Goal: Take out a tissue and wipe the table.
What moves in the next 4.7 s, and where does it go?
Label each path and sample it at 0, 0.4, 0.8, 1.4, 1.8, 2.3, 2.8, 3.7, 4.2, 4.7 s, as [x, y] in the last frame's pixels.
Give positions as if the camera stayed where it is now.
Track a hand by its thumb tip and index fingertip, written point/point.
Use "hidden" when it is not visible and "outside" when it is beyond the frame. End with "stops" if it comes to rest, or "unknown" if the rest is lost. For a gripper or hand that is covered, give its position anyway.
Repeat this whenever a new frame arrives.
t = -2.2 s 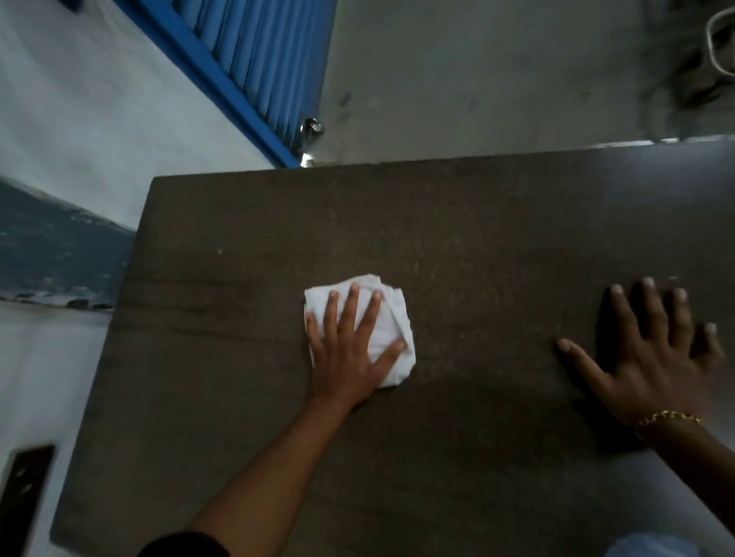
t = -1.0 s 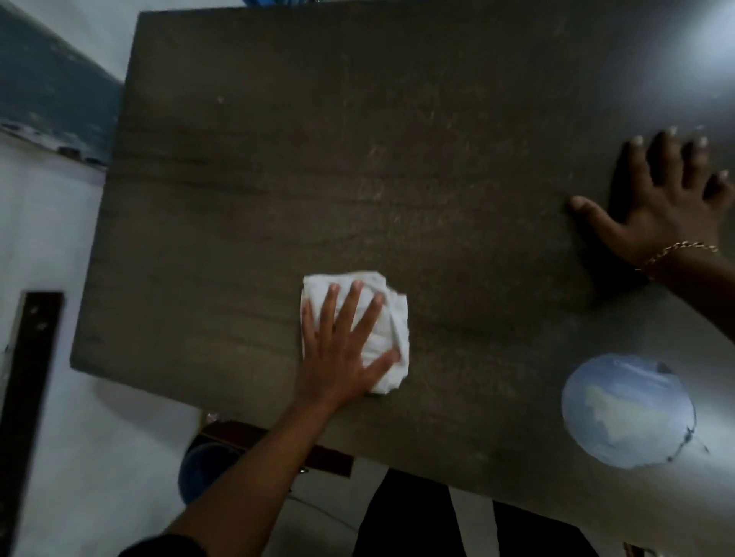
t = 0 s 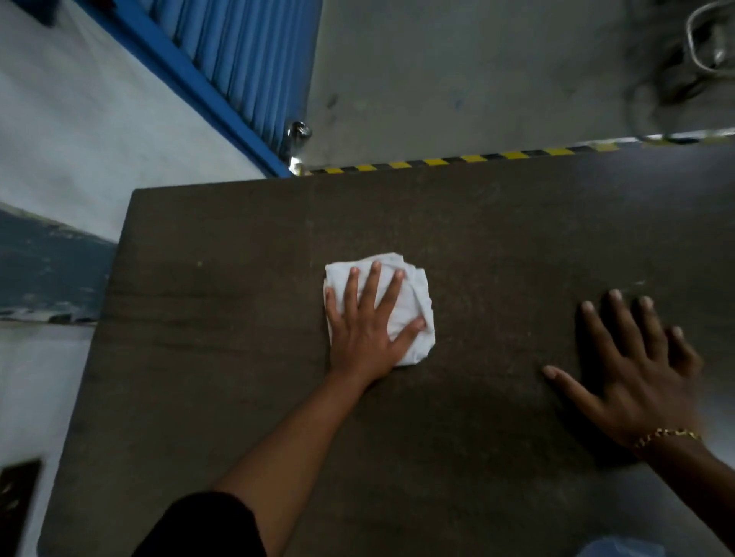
white folded tissue: [380, 309] [396, 206] [421, 286] outside outside [456, 461] [445, 180] outside [542, 414] [522, 189]
left hand: [418, 325]/[396, 276] [432, 218]/[414, 175] [463, 303]/[443, 252] outside/[460, 528] [386, 487]/[375, 438] [373, 368]/[348, 329] [375, 364]/[348, 326] [444, 387]/[428, 334] [452, 372]/[429, 323] [452, 371]/[429, 321]
right hand: [556, 365]/[595, 305] [554, 363]/[594, 306] [553, 366]/[593, 304] [496, 529]/[500, 475] outside/[426, 538] [408, 461]/[449, 410] [397, 178]/[432, 156] outside [485, 413]/[531, 368] [473, 195]/[505, 157]

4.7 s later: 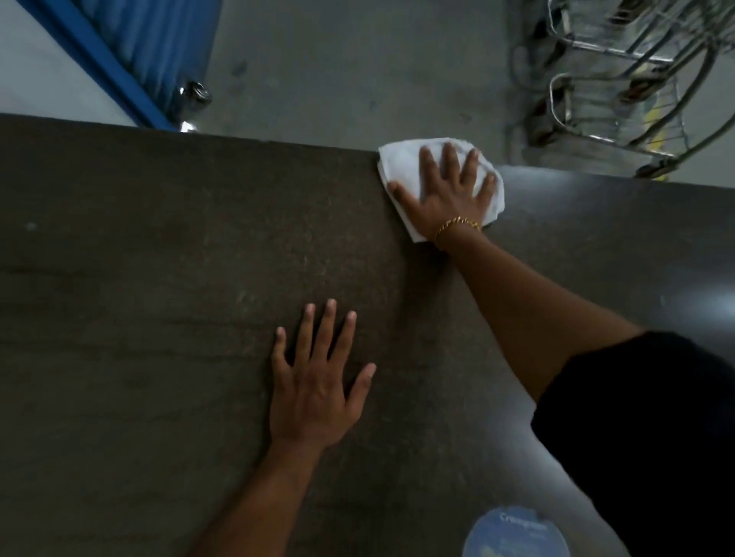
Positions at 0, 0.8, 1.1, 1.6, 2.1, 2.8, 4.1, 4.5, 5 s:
white folded tissue: [440, 187] outside outside [529, 311] [542, 253] outside [638, 325] outside [728, 479]
left hand: [365, 364]/[344, 312] [434, 371]/[407, 313] [446, 358]/[414, 308] [441, 357]/[410, 307] [443, 355]/[412, 304] [532, 367]/[500, 314] [528, 365]/[495, 312] [629, 353]/[597, 301] [623, 344]/[589, 298]
right hand: [396, 185]/[426, 155] outside outside [483, 309]/[518, 268] [501, 254]/[530, 217] outside [599, 330]/[618, 284] outside/[698, 551] [677, 477]/[697, 429]

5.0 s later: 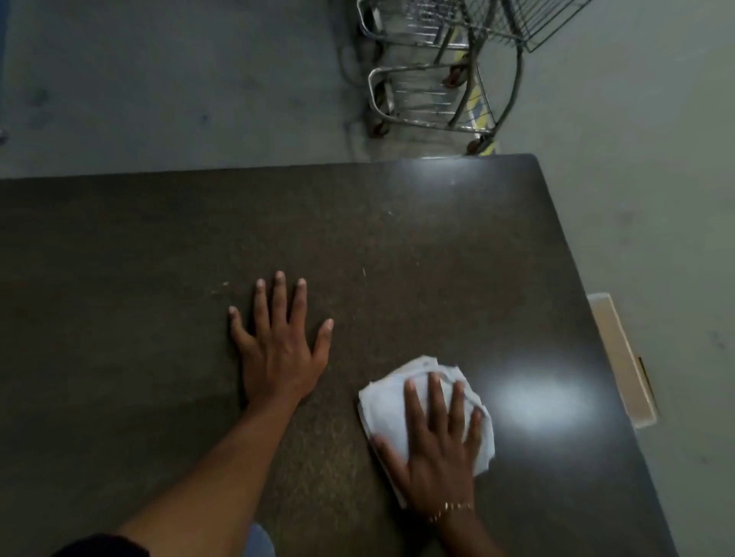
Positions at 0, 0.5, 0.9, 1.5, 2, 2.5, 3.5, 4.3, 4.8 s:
white folded tissue: [426, 425] [378, 186] [434, 365] [495, 516] [447, 230] [469, 281] [526, 328] [547, 361] [601, 524]
left hand: [325, 324]/[296, 286] [325, 323]/[295, 283] [326, 320]/[296, 283] [376, 320]/[343, 281] [373, 323]/[342, 283] [376, 320]/[343, 280] [413, 323]/[381, 285] stops
right hand: [381, 436]/[411, 384] [338, 186]/[363, 156] [393, 376]/[420, 329] [448, 520]/[480, 470] [410, 232]/[434, 201] [432, 285]/[456, 248] [487, 329]/[515, 291] [510, 360]/[538, 322] [553, 505]/[582, 471]

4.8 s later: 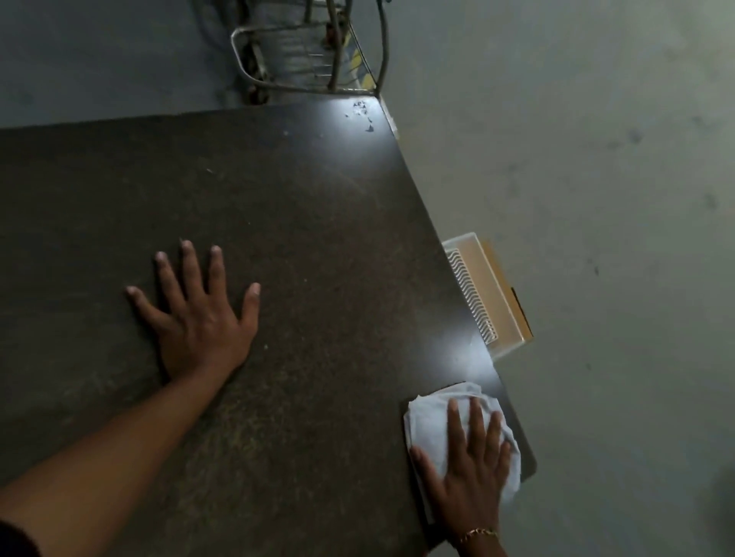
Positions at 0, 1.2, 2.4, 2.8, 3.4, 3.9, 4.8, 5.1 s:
white folded tissue: [462, 448] [396, 211] outside outside hidden hidden outside outside
left hand: [248, 286]/[207, 253] [254, 292]/[208, 255] outside/[157, 449] unknown
right hand: [417, 443]/[449, 403] [361, 216]/[384, 183] outside/[380, 508] unknown

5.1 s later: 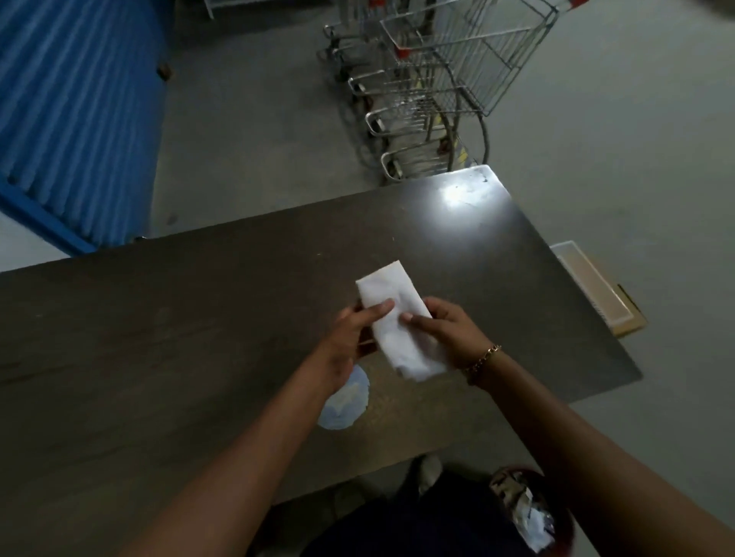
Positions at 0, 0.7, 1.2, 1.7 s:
white folded tissue: [401, 320] [603, 282] [575, 276] [571, 275]
left hand: [394, 306]/[394, 301] [524, 290]/[501, 275] [511, 303]/[486, 278] [508, 304]/[483, 279]
right hand: [399, 317]/[403, 317] [617, 281]/[613, 281] [586, 269]/[584, 273] [567, 271]/[563, 274]

